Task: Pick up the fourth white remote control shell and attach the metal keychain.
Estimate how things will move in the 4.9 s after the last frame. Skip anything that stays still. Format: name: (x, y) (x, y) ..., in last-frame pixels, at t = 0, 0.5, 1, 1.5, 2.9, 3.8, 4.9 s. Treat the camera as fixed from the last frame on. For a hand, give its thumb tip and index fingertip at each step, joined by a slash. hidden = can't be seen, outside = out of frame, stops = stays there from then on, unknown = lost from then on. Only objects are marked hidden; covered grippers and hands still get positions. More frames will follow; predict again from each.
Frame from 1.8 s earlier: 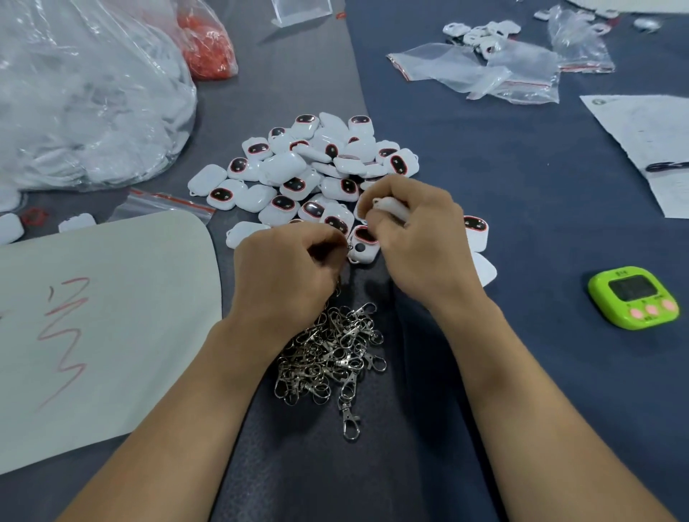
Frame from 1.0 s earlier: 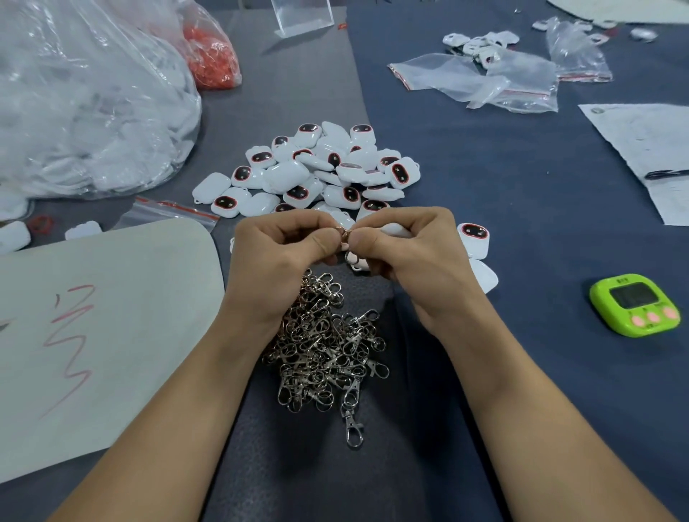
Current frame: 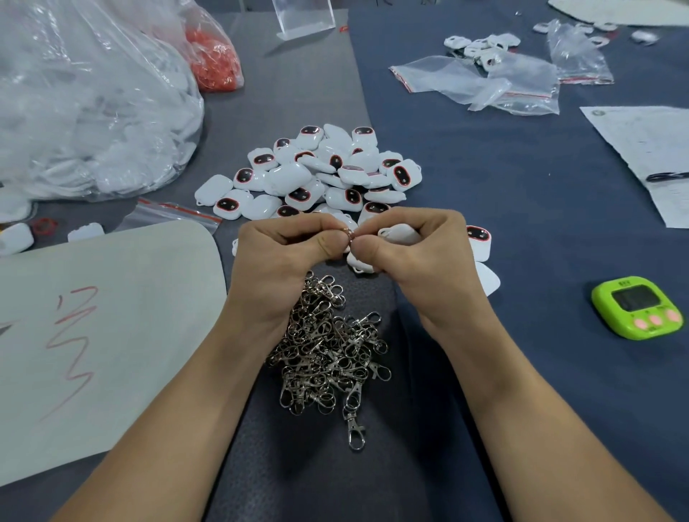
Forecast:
white remote shell with red-black face: (399, 235) (400, 239) (402, 243) (397, 242) (392, 248) (391, 250) (381, 255)
metal keychain clasp: (350, 237) (355, 248) (358, 251) (355, 247) (355, 260) (352, 266) (358, 278)
left hand: (351, 241)/(352, 229) (350, 247)/(352, 235) (351, 250)/(360, 243) (349, 243)/(353, 232) (349, 265)/(355, 259) (349, 267)/(357, 262) (363, 291)/(358, 286)
right hand: (351, 245)/(353, 237) (361, 244)/(357, 239) (370, 244)/(362, 238) (358, 247)/(356, 242) (351, 266)/(351, 262) (354, 262)/(352, 258) (378, 262)/(383, 242)

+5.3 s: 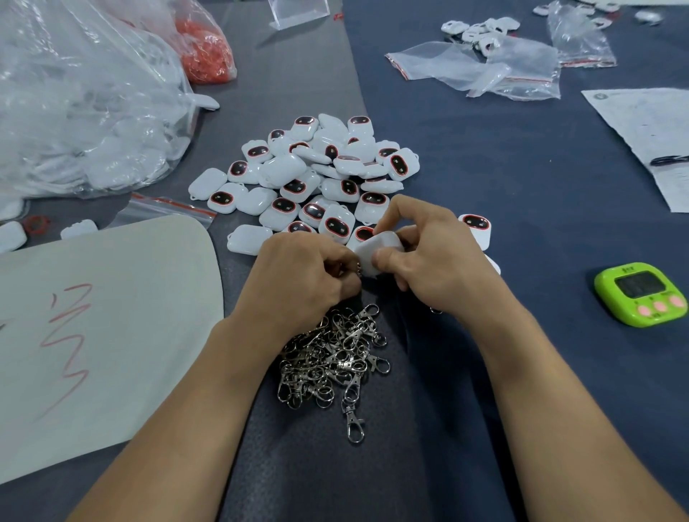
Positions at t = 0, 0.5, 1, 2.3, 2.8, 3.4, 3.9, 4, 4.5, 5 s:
white remote shell with red-black face: (378, 253) (376, 249) (377, 251) (384, 240) (373, 237) (387, 230) (384, 229) (389, 231) (390, 232) (376, 233)
metal keychain clasp: (356, 267) (354, 266) (355, 266) (356, 249) (349, 252) (357, 235) (352, 245) (352, 244) (361, 240) (344, 260)
left hand: (360, 281)/(359, 273) (355, 279)/(354, 271) (358, 279)/(367, 260) (356, 246)/(357, 227) (342, 250)/(346, 248) (362, 241)/(367, 236) (354, 249)/(357, 241) (357, 246)/(357, 237) (364, 242)/(369, 236) (356, 257)/(356, 260)
right hand: (377, 254)/(382, 240) (376, 247)/(381, 238) (377, 249)/(380, 239) (382, 237)/(385, 228) (370, 237)/(378, 225) (381, 226)/(389, 217) (379, 225)/(383, 216) (385, 228)/(384, 220) (386, 230)/(390, 222) (371, 232)/(368, 226)

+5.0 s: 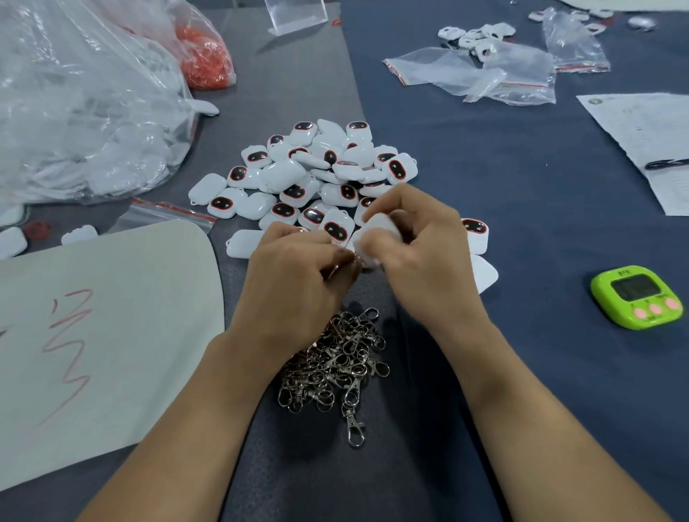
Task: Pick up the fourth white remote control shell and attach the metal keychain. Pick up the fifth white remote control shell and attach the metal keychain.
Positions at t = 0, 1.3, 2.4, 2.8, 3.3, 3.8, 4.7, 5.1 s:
white remote shell with red-black face: (376, 238) (388, 232) (400, 230) (405, 230) (442, 242) (432, 232) stops
metal keychain clasp: (344, 265) (359, 249) (355, 252) (382, 265) (411, 262) hidden hidden hidden
white remote shell with round hole: (364, 252) (364, 252) (364, 252) (364, 252) (364, 252) (364, 253) (370, 233) (425, 166)
left hand: (356, 262)/(356, 265) (363, 252)/(371, 253) (370, 258)/(361, 249) (354, 237)/(359, 221) (372, 263)/(369, 258) (370, 269)/(383, 221) (317, 234)/(324, 195) (345, 247)/(344, 217)
right hand: (371, 237)/(367, 231) (382, 224)/(382, 219) (396, 226)/(390, 220) (405, 245)/(391, 224) (461, 244)/(434, 242) (433, 251)/(390, 246) (382, 217)/(382, 224) (407, 224)/(396, 174)

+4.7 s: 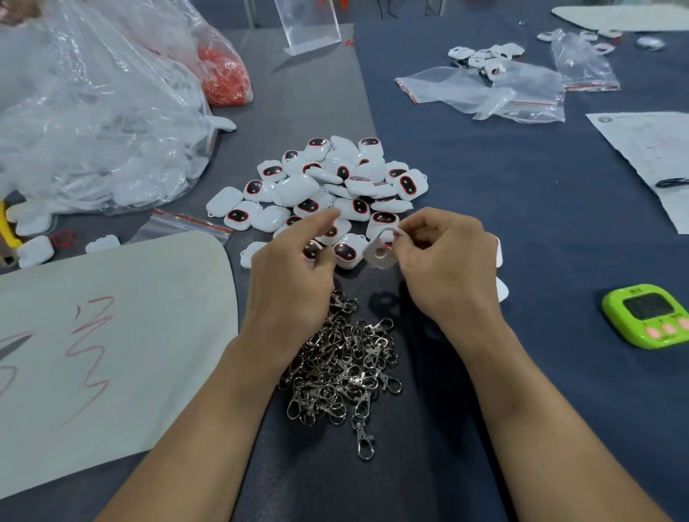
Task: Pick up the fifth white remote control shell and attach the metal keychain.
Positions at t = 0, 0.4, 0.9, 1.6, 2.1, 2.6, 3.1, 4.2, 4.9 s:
white remote shell with round hole: (382, 249) (436, 184) (452, 190) stops
white remote shell with red-black face: (349, 251) (349, 251) (363, 251) (383, 266) (427, 241) (385, 268) (388, 273) (398, 254) (399, 257)
metal keychain clasp: hidden hidden hidden (343, 293) (330, 279) (359, 255) (355, 260) (357, 254) (358, 254)
left hand: (329, 248)/(337, 210) (356, 261)/(355, 231) (324, 250)/(329, 250) (369, 307)/(364, 281) (359, 274)/(361, 272) (352, 251)/(359, 247) (350, 267)/(362, 247) (351, 255)/(359, 247) (359, 259)/(362, 247)
right hand: (393, 232)/(392, 238) (417, 239)/(407, 190) (353, 261)/(358, 249) (378, 265)/(377, 258) (420, 233)/(412, 232) (352, 269)/(355, 267) (359, 253)/(362, 258) (359, 254)/(360, 256) (365, 256)/(362, 258)

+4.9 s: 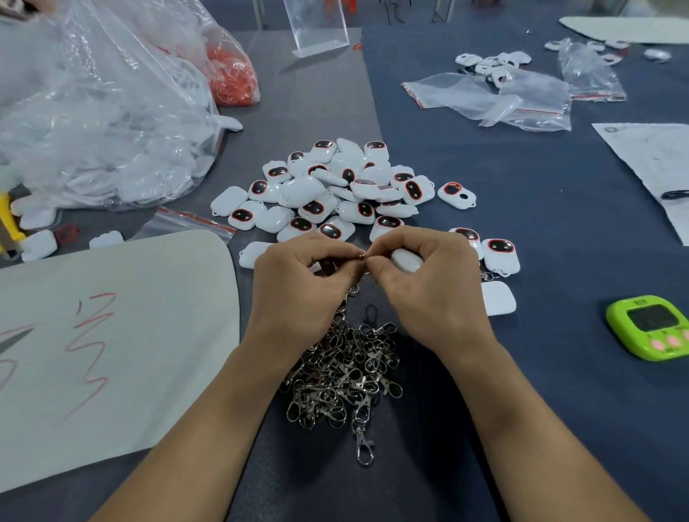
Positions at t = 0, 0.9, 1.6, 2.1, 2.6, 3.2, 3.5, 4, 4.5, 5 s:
white remote shell with red-black face: (406, 260) (401, 266) (407, 276) (391, 267) (390, 279) (378, 280) (389, 270) (398, 263) (397, 252) (384, 258)
metal keychain clasp: (362, 256) (364, 273) (332, 280) (363, 290) (363, 289) (352, 283) (352, 277) (370, 267) (369, 252) (363, 273)
left hand: (363, 262)/(366, 250) (364, 281)/(366, 271) (346, 280)/(348, 278) (369, 303)/(374, 292) (372, 301)/(374, 294) (376, 290)/(363, 286) (362, 280)/(365, 274) (376, 271)/(373, 263) (371, 259)/(370, 251) (365, 274)/(364, 272)
right hand: (368, 259)/(366, 261) (369, 265)/(361, 265) (389, 241)/(385, 257) (388, 275)/(389, 254) (391, 282)/(377, 266) (372, 281)/(372, 271) (387, 270)/(380, 262) (395, 263)/(383, 253) (394, 252)/(382, 240) (378, 260)/(367, 247)

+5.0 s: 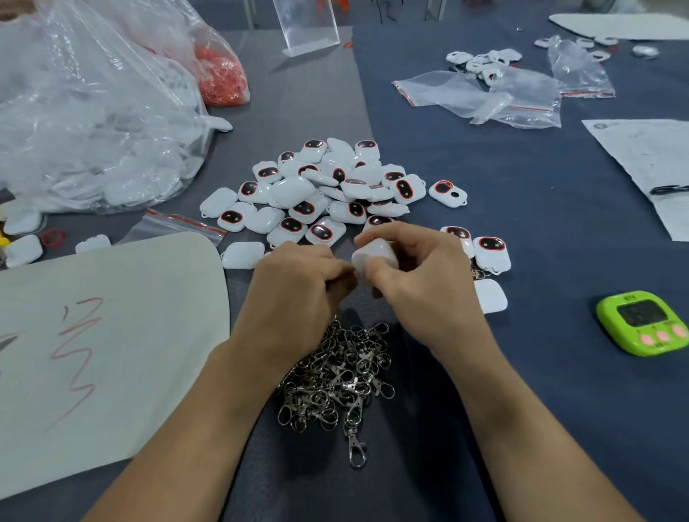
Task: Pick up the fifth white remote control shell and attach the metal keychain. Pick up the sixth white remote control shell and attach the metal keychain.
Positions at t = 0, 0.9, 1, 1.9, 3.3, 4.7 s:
white remote shell with red-black face: (375, 258) (373, 250) (379, 251) (391, 253) (419, 255) hidden
white remote shell with red-black face: (288, 254) (288, 254) (288, 254) (288, 254) (292, 259) (388, 269)
metal keychain clasp: hidden hidden hidden hidden (337, 286) (318, 266)
left hand: (356, 274)/(355, 272) (345, 265)/(339, 271) (343, 259)/(337, 267) (370, 276)/(367, 284) (311, 256)/(302, 233) (341, 258)/(344, 260)
right hand: (368, 260)/(357, 247) (369, 254)/(356, 237) (380, 247)/(369, 237) (392, 242)/(382, 233) (441, 248)/(418, 213) (365, 257)/(387, 251)

